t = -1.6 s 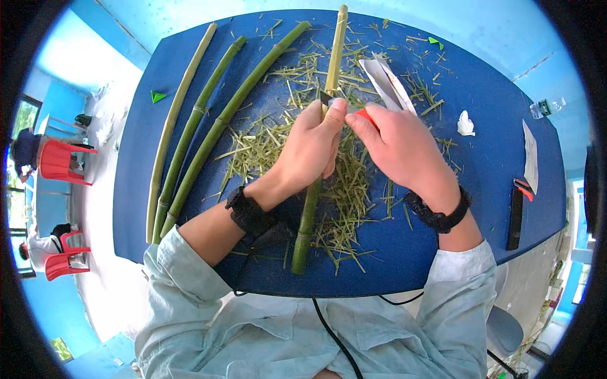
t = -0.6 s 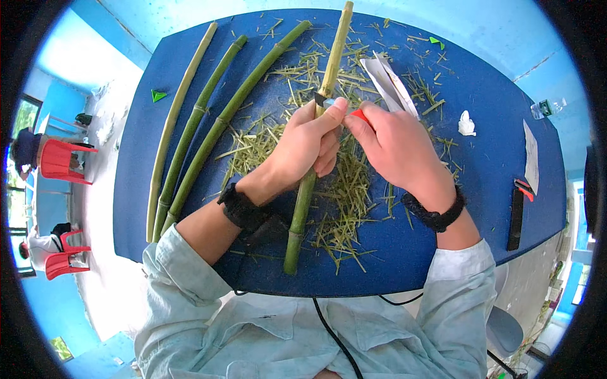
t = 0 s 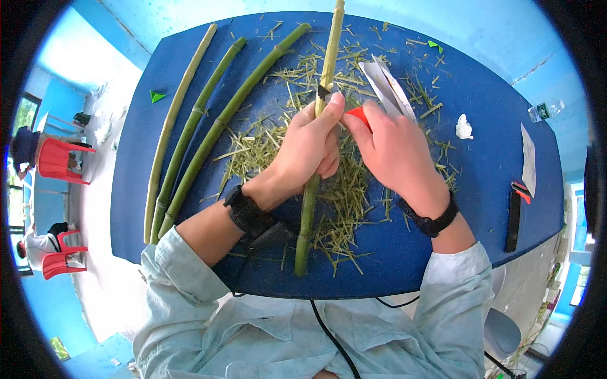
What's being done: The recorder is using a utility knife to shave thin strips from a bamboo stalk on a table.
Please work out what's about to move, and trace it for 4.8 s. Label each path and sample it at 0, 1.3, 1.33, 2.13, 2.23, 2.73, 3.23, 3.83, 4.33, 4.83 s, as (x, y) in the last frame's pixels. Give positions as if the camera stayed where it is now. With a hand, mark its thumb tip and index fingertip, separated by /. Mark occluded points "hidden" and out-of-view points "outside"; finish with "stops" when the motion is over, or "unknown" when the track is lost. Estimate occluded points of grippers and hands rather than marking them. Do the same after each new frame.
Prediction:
half-peeled bamboo stalk: (318, 136) (314, 144) (315, 143) (317, 149) (326, 148) (327, 140) (318, 136) stops
orange-handled knife: (350, 110) (349, 115) (350, 115) (349, 115) (358, 106) (363, 106) (359, 111) (356, 115) (349, 114) (350, 112)
left hand: (338, 95)/(335, 122) (337, 107)/(330, 126) (338, 107)/(331, 126) (335, 103)/(331, 125) (339, 105)/(338, 125) (339, 106)/(345, 118) (337, 106)/(337, 121) (345, 105)/(335, 130) (337, 99)/(330, 127) (339, 101)/(334, 126)

